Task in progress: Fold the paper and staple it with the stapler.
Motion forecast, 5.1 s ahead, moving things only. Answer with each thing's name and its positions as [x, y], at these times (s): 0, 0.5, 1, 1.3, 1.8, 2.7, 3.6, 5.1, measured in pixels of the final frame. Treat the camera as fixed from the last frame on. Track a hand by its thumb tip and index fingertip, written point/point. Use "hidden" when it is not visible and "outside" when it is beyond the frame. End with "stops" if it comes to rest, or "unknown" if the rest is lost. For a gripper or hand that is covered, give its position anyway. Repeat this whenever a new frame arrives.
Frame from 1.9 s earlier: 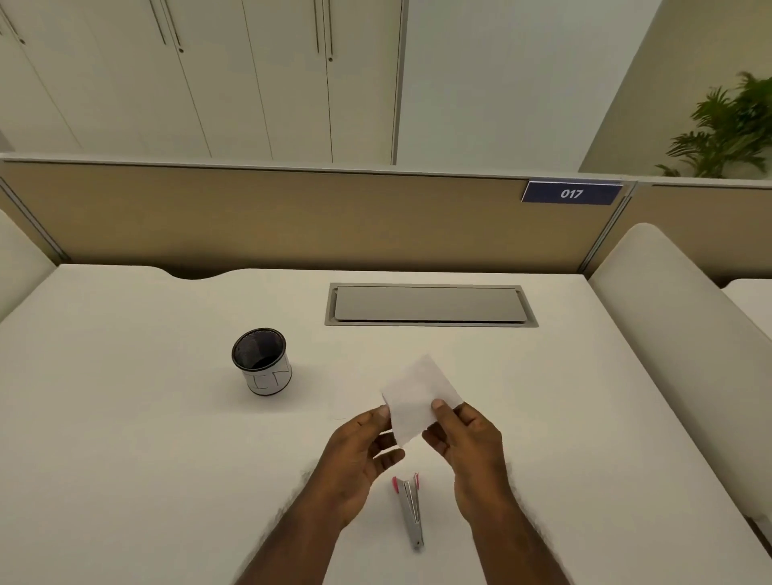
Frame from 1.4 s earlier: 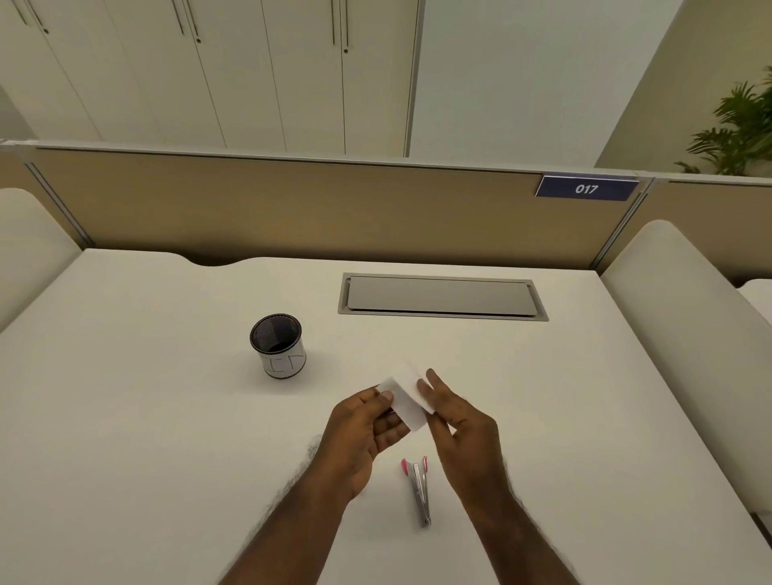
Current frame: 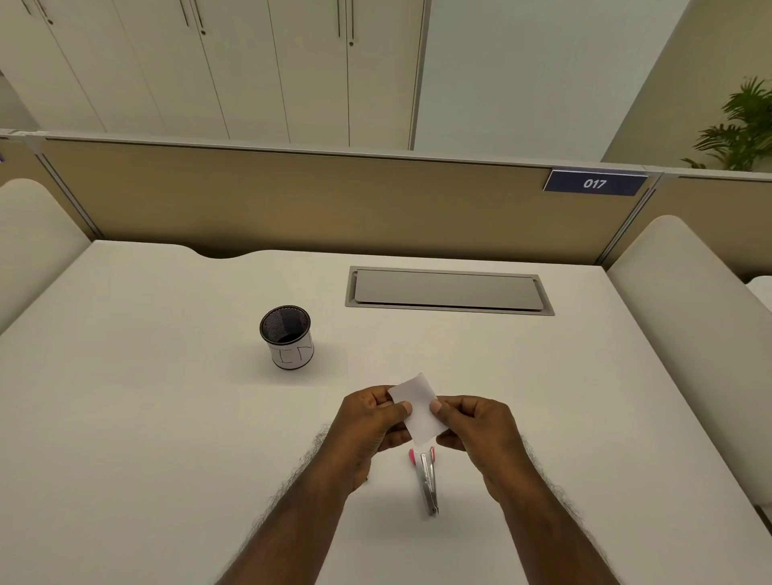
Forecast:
small white paper: [419, 406] [416, 423] [420, 426] [421, 404] [395, 395] [399, 393] [413, 415] [391, 356]
pink and silver stapler: [427, 481] [427, 481] [427, 481] [427, 481] [424, 463] [429, 404] [421, 422] [427, 485]
left hand: [409, 406]/[412, 394] [421, 388]/[422, 396] [423, 389]/[427, 397] [413, 404]/[420, 407] [383, 394]/[389, 394] [385, 387]/[390, 379] [401, 404]/[412, 402] [381, 365]/[382, 357]
right hand: [433, 403]/[428, 403] [426, 410]/[422, 412] [430, 412]/[429, 419] [437, 406]/[436, 406] [405, 471]/[437, 437] [431, 410]/[422, 402] [418, 418]/[427, 432] [403, 465]/[431, 448]

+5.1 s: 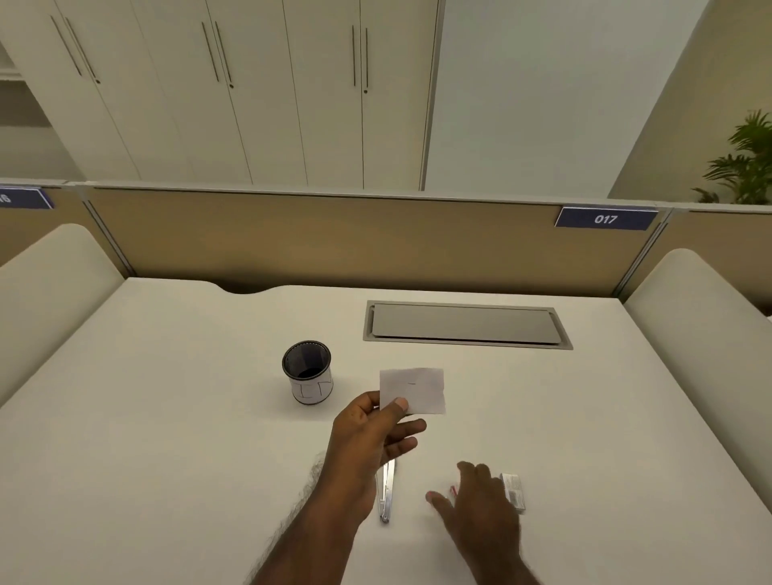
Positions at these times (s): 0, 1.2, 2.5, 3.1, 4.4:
small white paper: [413, 391] [399, 250] [418, 278] [408, 281] [355, 400]
left hand: [402, 400]/[403, 391] [408, 263]/[423, 251] [369, 254]/[413, 269] [356, 275]/[359, 256] [310, 423]/[308, 402]
right hand: [424, 502]/[452, 484] [413, 299]/[401, 246] [480, 266]/[431, 269] [440, 283]/[429, 253] [377, 396]/[369, 390]

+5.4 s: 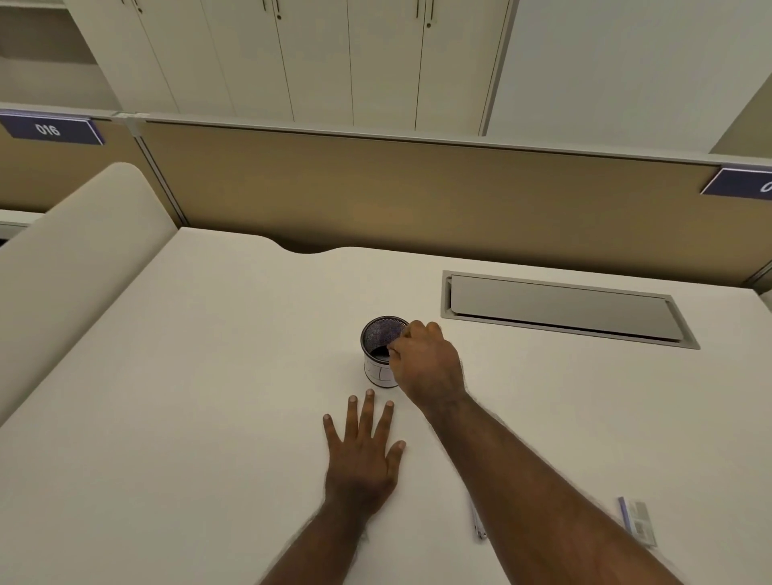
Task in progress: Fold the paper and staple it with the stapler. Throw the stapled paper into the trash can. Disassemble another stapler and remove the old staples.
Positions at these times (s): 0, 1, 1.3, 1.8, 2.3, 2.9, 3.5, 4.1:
purple and silver stapler: [479, 526] [479, 526] [497, 498] [497, 512] [516, 541] [533, 557] [521, 505] [501, 531]
left hand: [398, 442]/[387, 410] [463, 517]/[464, 485] [490, 513]/[499, 510] [483, 488]/[479, 483] [510, 500]/[507, 507] [512, 509]/[517, 523] [485, 444]/[485, 428] [481, 453]/[495, 450]
right hand: [396, 354]/[401, 362] [495, 530]/[500, 494] [483, 515]/[479, 513] [489, 497]/[496, 484] [504, 514]/[503, 506] [518, 532]/[520, 526] [543, 486]/[560, 478] [525, 520]/[520, 481]

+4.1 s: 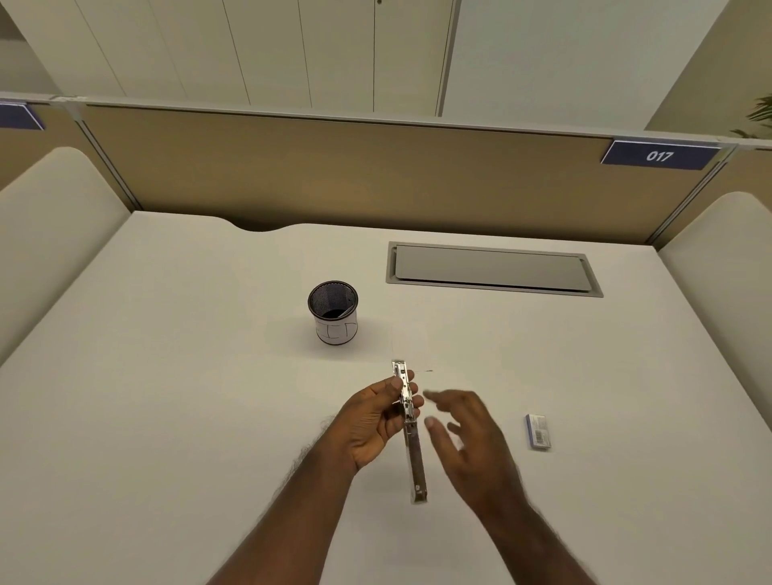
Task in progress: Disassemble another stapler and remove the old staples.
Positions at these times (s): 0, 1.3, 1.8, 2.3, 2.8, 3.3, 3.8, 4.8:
purple and silver stapler: [410, 431] [428, 462] [429, 460] [428, 471] [426, 455] [426, 453] [427, 458] [429, 473]
left hand: [403, 380]/[415, 378] [422, 410]/[438, 409] [426, 408]/[442, 407] [427, 420]/[442, 422] [422, 404]/[437, 400] [423, 403]/[441, 406] [422, 411]/[439, 405] [427, 425]/[443, 428]
right hand: [427, 420]/[424, 392] [431, 429]/[424, 424] [433, 423]/[433, 422] [431, 439]/[430, 436] [433, 439]/[433, 433] [439, 407]/[425, 397] [430, 420]/[418, 412] [434, 433]/[431, 432]

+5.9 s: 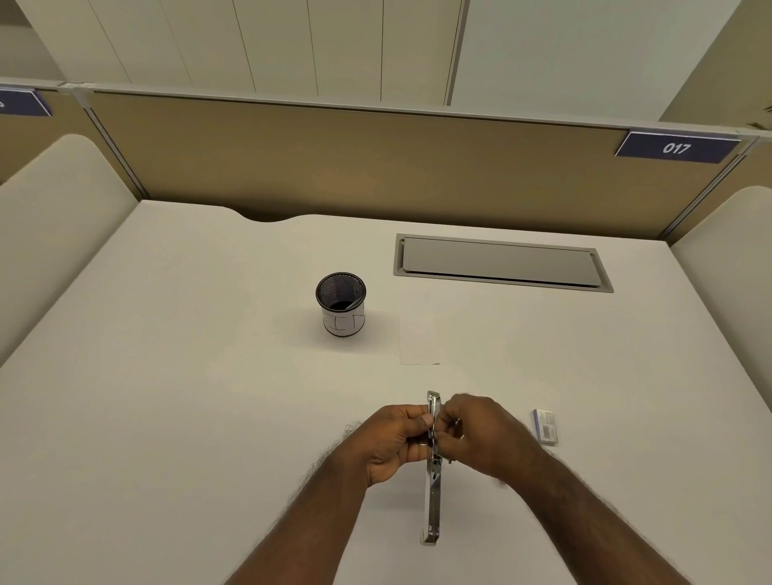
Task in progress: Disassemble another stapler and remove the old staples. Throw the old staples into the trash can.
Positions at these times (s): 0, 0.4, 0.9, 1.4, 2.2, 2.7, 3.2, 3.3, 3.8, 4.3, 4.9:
purple and silver stapler: [434, 467] [433, 463] [423, 461] [412, 453] [418, 456] [419, 448] stops
old staples: hidden hidden [439, 422] [432, 416] [438, 420] [437, 416] [388, 364] [374, 345] [342, 296] hidden hidden
left hand: [433, 420]/[449, 423] [434, 416]/[449, 418] [422, 420]/[436, 414] [415, 410]/[425, 410] [413, 413]/[410, 425] [406, 404]/[405, 393] [362, 397]/[351, 368] [360, 396]/[348, 365] [366, 398]/[350, 363] [361, 399]/[347, 372] [475, 449]/[463, 402]
right hand: [437, 439]/[440, 441] [438, 432]/[448, 434] [442, 426]/[445, 428] [441, 419]/[427, 414] [443, 425]/[433, 416] [442, 420]/[433, 410] [390, 367]/[388, 360] [375, 345]/[373, 340] [342, 295]/[342, 293] [372, 317]/[371, 310] [527, 455]/[553, 418]

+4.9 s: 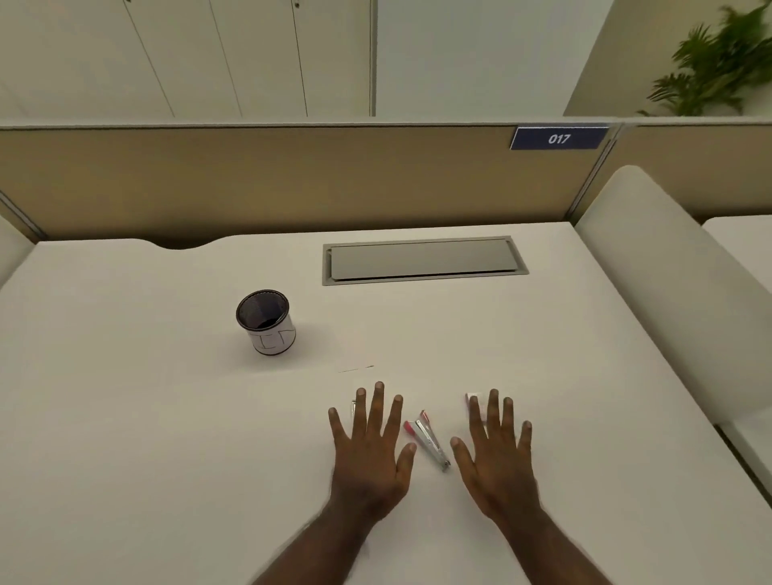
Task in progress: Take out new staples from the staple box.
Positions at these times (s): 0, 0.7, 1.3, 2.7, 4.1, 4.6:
small blue and white staple box: [474, 403] [478, 406] [465, 393] [449, 401] [445, 375] [456, 381]
left hand: [409, 442]/[395, 399] [447, 428]/[449, 398] [467, 400]/[458, 376] [444, 401]/[438, 390] [455, 397]/[450, 350] [459, 398]/[461, 357]
right hand: [460, 438]/[480, 399] [478, 419]/[480, 405] [468, 413]/[469, 394] [467, 412]/[480, 428] [474, 441]/[477, 442] [472, 450]/[476, 451]

